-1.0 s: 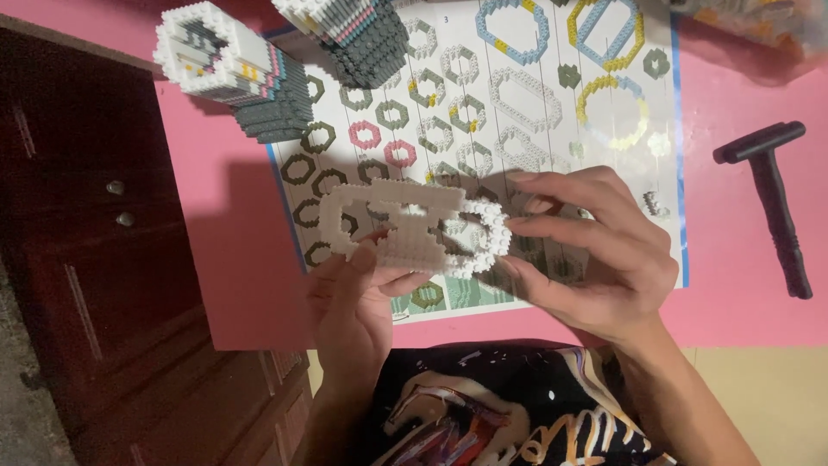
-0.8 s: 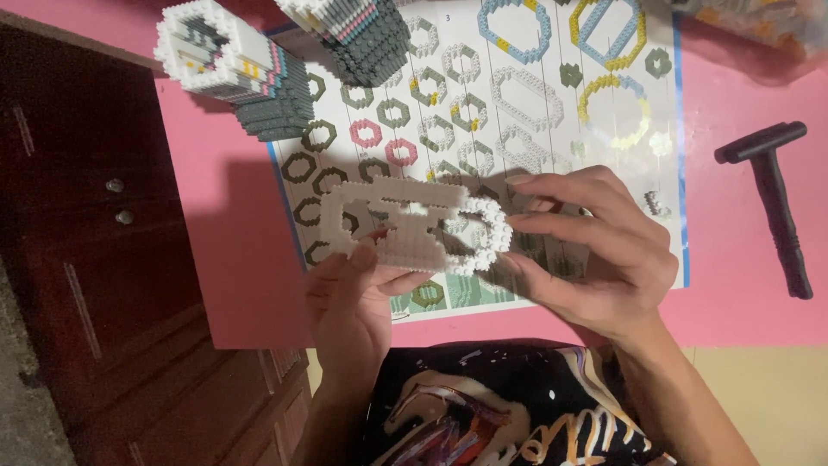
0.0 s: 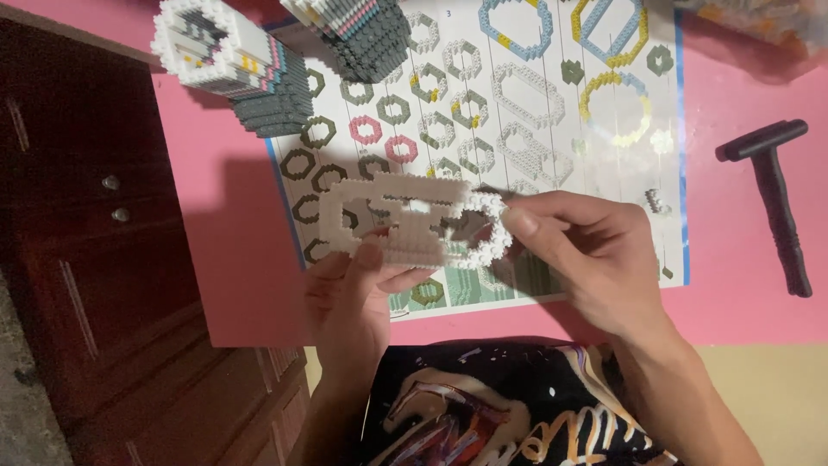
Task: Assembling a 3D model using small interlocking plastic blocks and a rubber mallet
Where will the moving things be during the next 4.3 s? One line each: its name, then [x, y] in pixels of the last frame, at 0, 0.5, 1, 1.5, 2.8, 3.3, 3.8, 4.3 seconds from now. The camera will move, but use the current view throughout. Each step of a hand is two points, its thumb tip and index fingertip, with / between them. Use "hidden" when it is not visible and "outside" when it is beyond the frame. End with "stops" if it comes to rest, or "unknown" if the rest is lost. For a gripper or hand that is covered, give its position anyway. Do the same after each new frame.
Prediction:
white oval block assembly: [414, 221] [410, 217] [419, 207] [427, 190] [431, 195] [434, 196] [433, 205] [416, 225]
left hand: [373, 251]/[389, 267] [367, 244]/[381, 280] [374, 238]/[391, 263] [377, 231]/[394, 245] [373, 224]/[397, 221] [379, 227]/[391, 230] [381, 227]/[403, 233] [367, 246]/[373, 285]
right hand: [519, 221]/[504, 212] [511, 224]/[503, 196] [515, 218]/[518, 186] [529, 214]/[536, 170] [523, 253]/[533, 196] [524, 240]/[539, 203] [521, 246]/[539, 213] [500, 278]/[506, 240]

